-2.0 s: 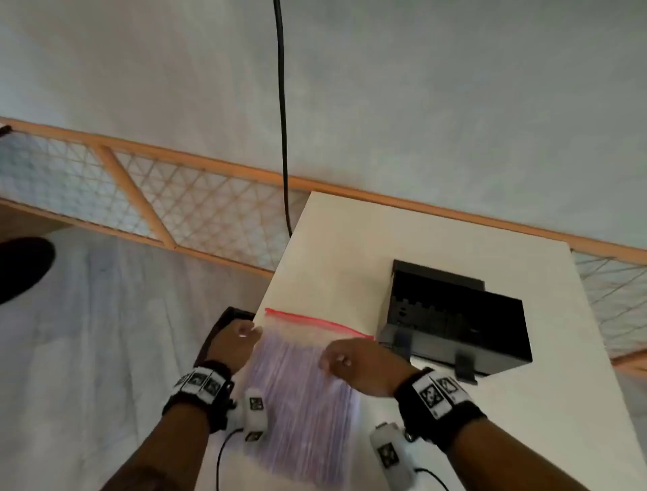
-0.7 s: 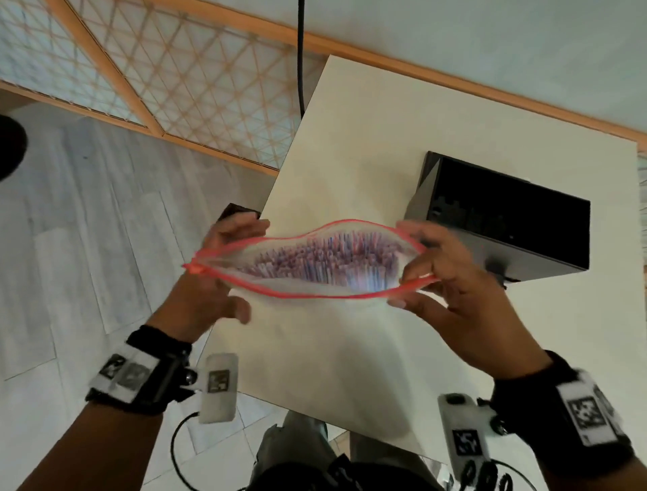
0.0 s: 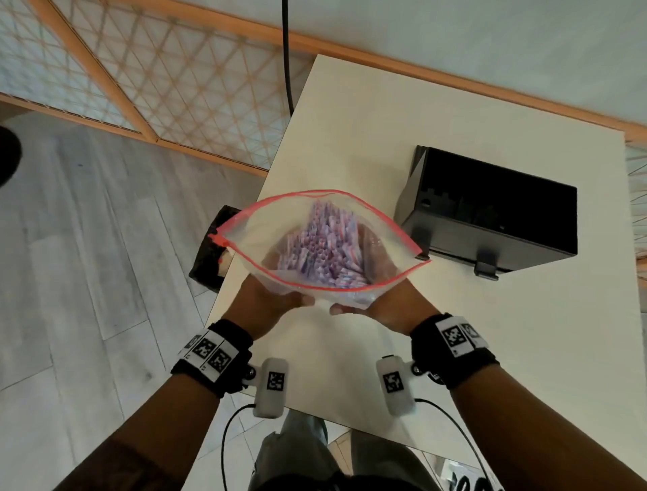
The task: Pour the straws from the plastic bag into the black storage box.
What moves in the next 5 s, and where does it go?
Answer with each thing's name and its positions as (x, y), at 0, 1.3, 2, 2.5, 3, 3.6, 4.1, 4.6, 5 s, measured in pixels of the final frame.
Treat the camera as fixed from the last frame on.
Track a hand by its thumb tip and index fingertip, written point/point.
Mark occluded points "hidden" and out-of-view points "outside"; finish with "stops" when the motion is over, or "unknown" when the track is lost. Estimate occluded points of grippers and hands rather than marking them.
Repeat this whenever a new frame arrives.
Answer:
clear zip bag with red seal: (319, 253) hidden (470, 204) (545, 168) (555, 175) (566, 188) (595, 182) (592, 163) (559, 163)
bundle of striped straws: (323, 248) hidden (486, 194) (525, 183) (525, 186) (533, 197) (556, 196) (569, 184) (543, 185)

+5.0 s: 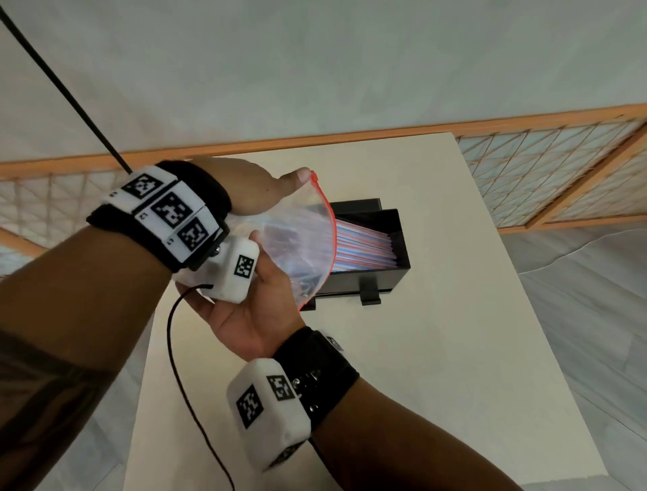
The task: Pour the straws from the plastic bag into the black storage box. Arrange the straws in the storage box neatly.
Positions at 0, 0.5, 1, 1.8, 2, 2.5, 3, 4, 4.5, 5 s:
clear zip bag with red seal: (288, 243) (300, 241) (298, 234) (157, 301) (198, 325) (219, 333) (190, 320) stops
bundle of striped straws: (318, 245) (325, 245) (335, 241) (320, 242) (320, 242) (319, 246) (315, 243) (319, 245) stops
left hand: (310, 169)/(255, 226) (311, 166)/(276, 169) (307, 185)/(267, 194) (103, 260)/(109, 273) (144, 300)/(151, 303) (199, 312)/(173, 299) (254, 219)/(251, 211) (289, 222)/(295, 221) (284, 225)/(293, 221) (273, 225)/(289, 223)
right hand: (251, 238)/(207, 245) (256, 255)/(227, 249) (263, 252)/(233, 250) (212, 354)/(213, 343) (275, 310)/(276, 288) (341, 286)/(353, 239) (314, 285)/(328, 202) (310, 283)/(322, 221) (311, 288)/(323, 229) (310, 288)/(319, 222)

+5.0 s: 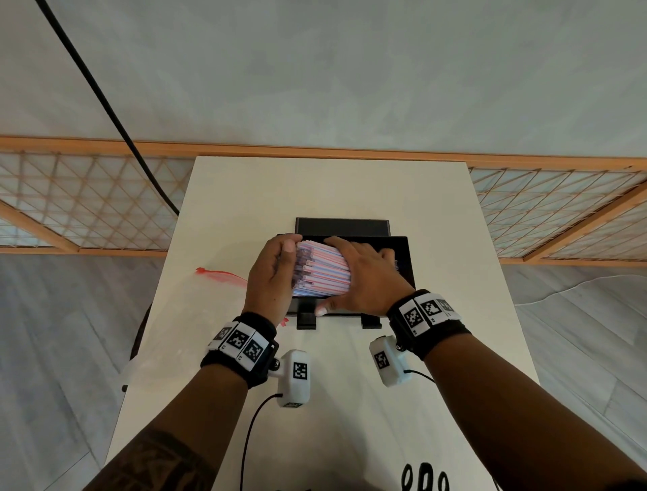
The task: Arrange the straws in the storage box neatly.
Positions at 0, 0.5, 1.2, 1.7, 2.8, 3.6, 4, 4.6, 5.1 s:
left hand: (286, 242)/(301, 241) (282, 242)/(292, 229) (296, 253)/(298, 236) (311, 267)/(291, 238) (320, 274)/(275, 232) (323, 276)/(294, 241) (322, 275)/(294, 239) (322, 273)/(301, 244) (326, 277)/(286, 241)
right hand: (315, 309)/(330, 241) (313, 309)/(328, 241) (313, 310)/(326, 246) (315, 313)/(327, 242) (316, 304)/(327, 241) (313, 316)/(316, 262) (319, 316)/(313, 263) (315, 311)/(309, 257) (322, 308)/(323, 253)

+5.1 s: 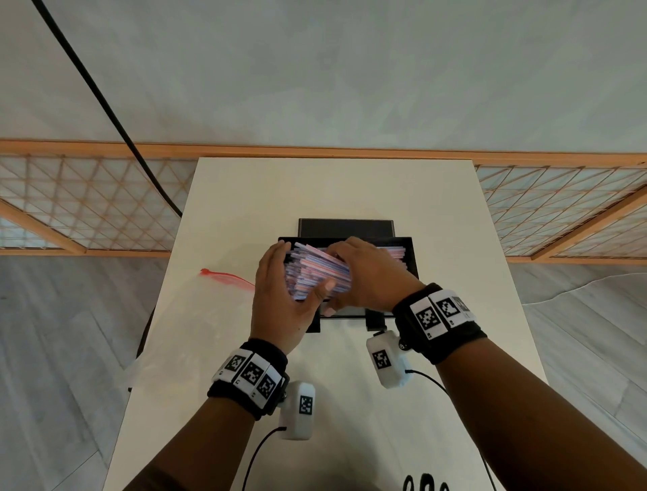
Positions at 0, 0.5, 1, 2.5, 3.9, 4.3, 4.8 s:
bundle of striped straws: (326, 271) (327, 270) (325, 269) (322, 270) (337, 264) stops
left hand: (329, 280)/(288, 243) (326, 277)/(297, 244) (326, 280)/(297, 244) (321, 285)/(293, 244) (322, 278)/(298, 243) (317, 278)/(298, 245) (311, 277)/(297, 245)
right hand: (325, 312)/(326, 255) (311, 314)/(311, 262) (316, 315)/(314, 271) (311, 313)/(304, 263) (311, 314)/(306, 278) (306, 313)/(297, 273) (302, 309)/(291, 266)

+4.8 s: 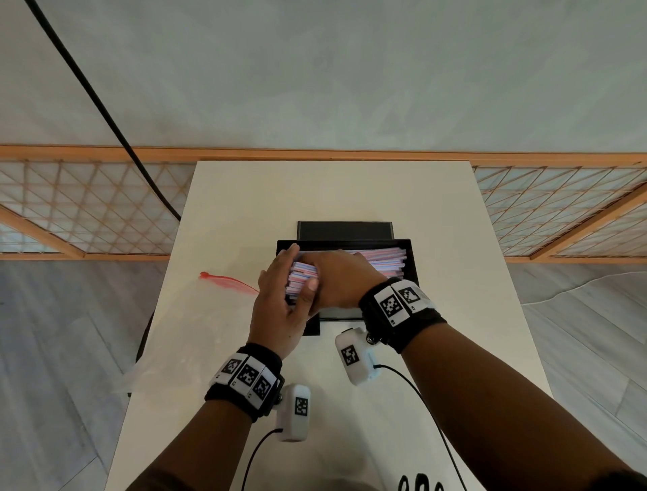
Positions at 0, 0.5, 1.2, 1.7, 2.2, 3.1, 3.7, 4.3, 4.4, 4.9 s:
left hand: (310, 281)/(296, 248) (316, 284)/(295, 250) (307, 279)/(300, 250) (299, 279)/(298, 255) (299, 281)/(288, 246) (291, 283)/(282, 248) (288, 284)/(288, 252) (285, 284)/(276, 253) (285, 284)/(276, 253) (291, 287)/(284, 259)
right hand: (302, 312)/(290, 269) (316, 313)/(321, 269) (306, 313)/(296, 278) (302, 318)/(297, 281) (295, 310)/(287, 276) (298, 320)/(283, 284) (293, 311)/(290, 284) (291, 315)/(288, 281) (290, 311)/(287, 280) (293, 308)/(290, 279)

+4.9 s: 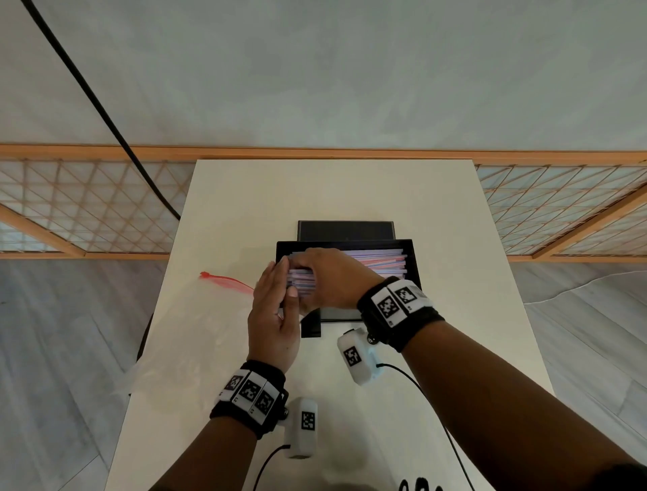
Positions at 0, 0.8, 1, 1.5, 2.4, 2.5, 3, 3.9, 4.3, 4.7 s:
left hand: (291, 288)/(284, 260) (310, 295)/(322, 261) (309, 294)/(320, 266) (339, 291)/(327, 250) (319, 299)/(317, 274) (319, 296)/(318, 278) (310, 281)/(318, 255) (317, 279)/(308, 286) (324, 285)/(321, 257) (318, 293)/(317, 278)
right hand: (293, 309)/(291, 280) (370, 294)/(362, 259) (376, 290)/(366, 266) (352, 290)/(359, 252) (370, 294)/(365, 270) (371, 290)/(364, 269) (374, 275)/(365, 263) (374, 277)/(371, 282) (366, 290)/(364, 255) (372, 291)/(371, 277)

